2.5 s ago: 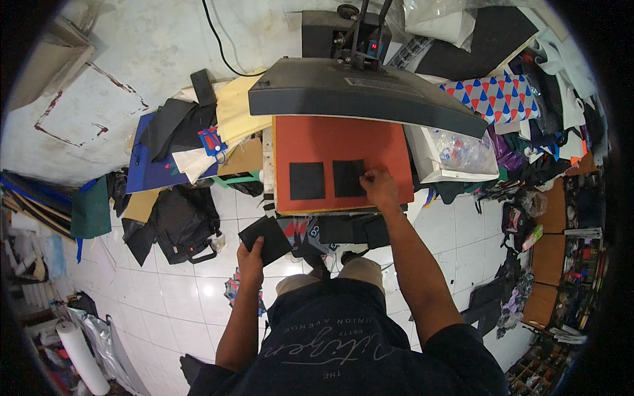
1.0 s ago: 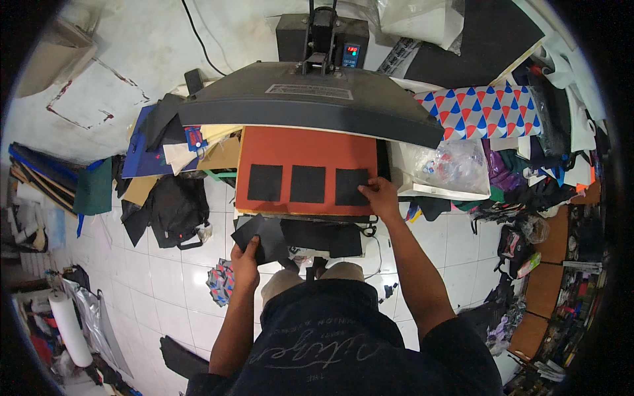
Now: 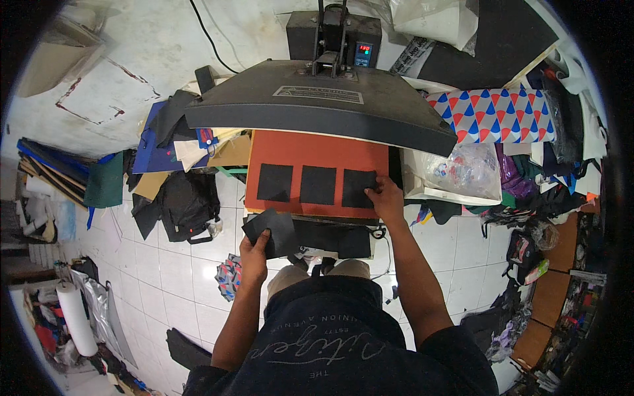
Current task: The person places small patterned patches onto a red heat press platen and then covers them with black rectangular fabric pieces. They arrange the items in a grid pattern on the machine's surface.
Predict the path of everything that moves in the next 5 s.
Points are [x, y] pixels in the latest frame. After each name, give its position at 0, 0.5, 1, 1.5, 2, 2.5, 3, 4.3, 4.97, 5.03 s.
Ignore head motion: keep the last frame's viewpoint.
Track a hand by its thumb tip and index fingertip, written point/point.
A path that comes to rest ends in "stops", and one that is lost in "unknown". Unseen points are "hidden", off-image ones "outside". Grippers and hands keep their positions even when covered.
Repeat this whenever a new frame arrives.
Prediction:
black fabric square: [274, 234] [267, 235] [266, 220] [276, 130] [287, 139] [286, 136] [277, 139] stops
black fabric square: [263, 231] [256, 231] [248, 212] [229, 238] [221, 247] [221, 242] [224, 239] [326, 142] stops
left hand: [267, 231]/[267, 225] [260, 232]/[260, 226] [254, 217]/[256, 212] [223, 235]/[226, 232] [216, 245]/[219, 243] [216, 240]/[219, 237] [222, 240]/[224, 234] [236, 277]/[233, 273] [243, 290]/[242, 290] [243, 289]/[242, 289]
right hand: [368, 191]/[378, 180] [371, 189]/[383, 177] [277, 225]/[288, 226] [290, 138]/[298, 131] [294, 139]/[302, 131] [292, 138]/[300, 130] [268, 158]/[279, 154] [333, 141]/[342, 134] stops

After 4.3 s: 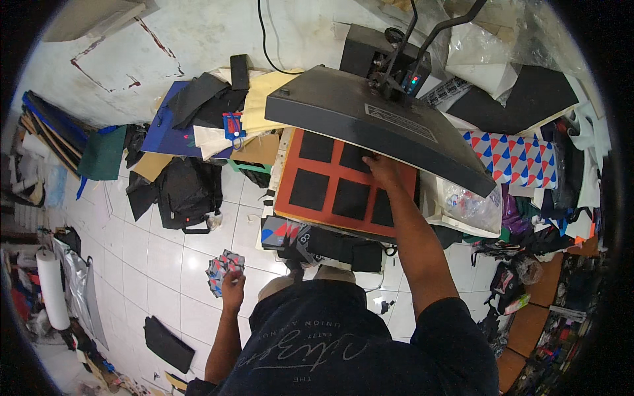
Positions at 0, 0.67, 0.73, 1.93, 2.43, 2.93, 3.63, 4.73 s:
black fabric square: hidden hidden hidden hidden [366, 256] [377, 232] [392, 169] [404, 176]
left hand: [244, 277]/[240, 272] [246, 291]/[244, 291] [247, 290]/[245, 289] [262, 290]/[258, 288] [260, 293]/[257, 292] [262, 296]/[259, 294] [266, 303]/[264, 301] [259, 292]/[257, 292]
right hand: [365, 157]/[373, 152] [362, 159]/[374, 151] [363, 157]/[376, 149] [362, 261]/[365, 246] [365, 249]/[370, 239] [392, 237]/[394, 235] [399, 164]/[410, 154] [358, 171]/[363, 160]

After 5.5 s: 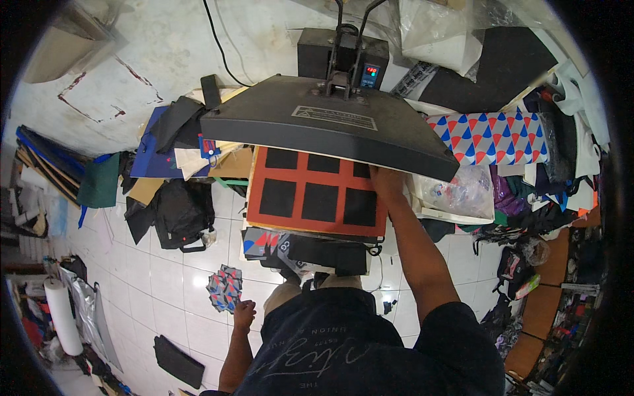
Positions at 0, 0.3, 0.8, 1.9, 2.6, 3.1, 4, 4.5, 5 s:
left hand: [253, 303]/[254, 303] [254, 304]/[253, 304] [263, 271]/[260, 266] [327, 228]/[327, 209] [238, 322]/[235, 319] [276, 297]/[276, 296] [314, 324]/[311, 324] [308, 327]/[304, 327] [310, 321]/[306, 320]
right hand: [366, 164]/[375, 154] [369, 173]/[374, 160] [368, 172]/[373, 160] [355, 220]/[357, 207] [390, 303]/[391, 303] [449, 199]/[450, 197] [423, 196]/[425, 180] [425, 202]/[425, 188] [425, 200]/[425, 191]

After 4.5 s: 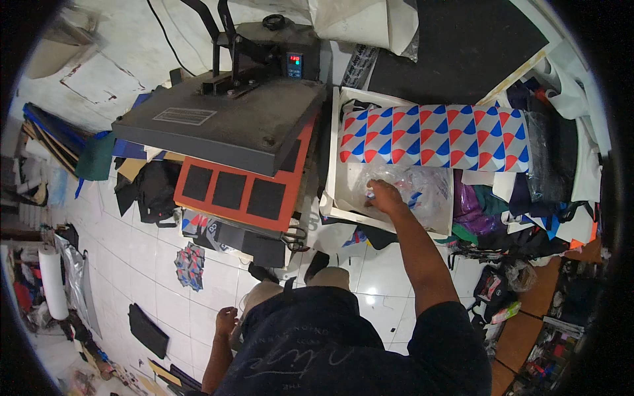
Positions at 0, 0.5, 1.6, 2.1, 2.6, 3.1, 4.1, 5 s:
bunch of small patterned patches: [371, 191] [371, 195] [381, 190] [262, 257] [196, 234] [171, 243] [166, 223] [179, 234]
left hand: [234, 309]/[234, 309] [234, 304]/[233, 302] [248, 283]/[248, 277] [260, 230]/[285, 235] [193, 216]/[205, 223] [170, 229]/[177, 232] [162, 214]/[171, 207] [176, 223]/[183, 218]
right hand: [369, 204]/[371, 188] [370, 202]/[372, 192] [381, 185]/[378, 182] [268, 262]/[263, 250] [220, 224]/[225, 215] [205, 193]/[210, 176] [178, 223]/[181, 217] [177, 232]/[182, 229]

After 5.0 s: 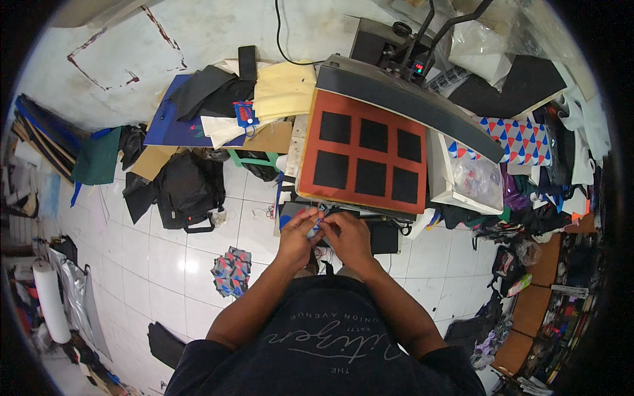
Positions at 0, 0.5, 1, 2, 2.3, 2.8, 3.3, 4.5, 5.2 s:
bunch of small patterned patches: [314, 230] [311, 231] [314, 235] [287, 250] stops
small blue and red patch: [320, 221] [319, 224] [325, 225] [339, 180] stops
left hand: [314, 217]/[316, 211] [312, 220]/[313, 214] [318, 224]/[318, 220] [288, 237]/[291, 236] stops
right hand: [324, 227]/[328, 222] [326, 223]/[328, 225] [333, 225]/[336, 219] [342, 177]/[347, 177] [343, 179]/[348, 179] [344, 179]/[348, 178] [343, 180]/[348, 179] [342, 179]/[347, 177] [355, 176]/[359, 174]

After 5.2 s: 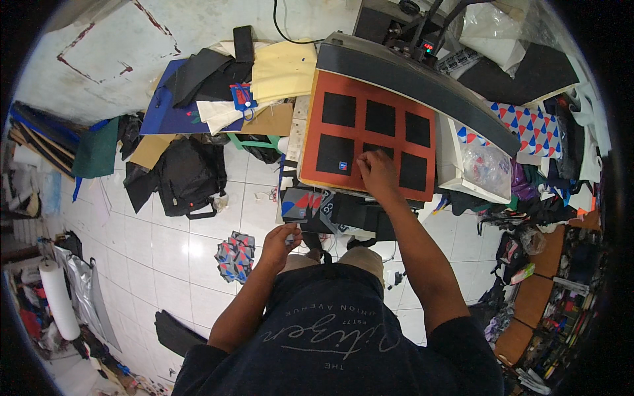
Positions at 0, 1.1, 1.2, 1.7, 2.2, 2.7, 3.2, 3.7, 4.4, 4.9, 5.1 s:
bunch of small patterned patches: [289, 239] [332, 228] [337, 229] [361, 235] [357, 238] [347, 232] [344, 233] [335, 247] stops
small blue and red patch: hidden [337, 219] [342, 220] [371, 218] [369, 224] [368, 222] [373, 208] [378, 172] stops
left hand: [292, 226]/[296, 225] [333, 215]/[334, 209] [336, 215]/[339, 210] [360, 221]/[363, 221] [360, 223]/[362, 223] [363, 225]/[364, 224] [358, 225]/[357, 222] [337, 232]/[337, 232] stops
right hand: [361, 161]/[364, 159] [346, 219]/[346, 213] [352, 219]/[352, 213] [382, 226]/[382, 220] [380, 224]/[378, 215] [374, 224]/[374, 222] [380, 209]/[380, 206] [380, 172]/[384, 172] stops

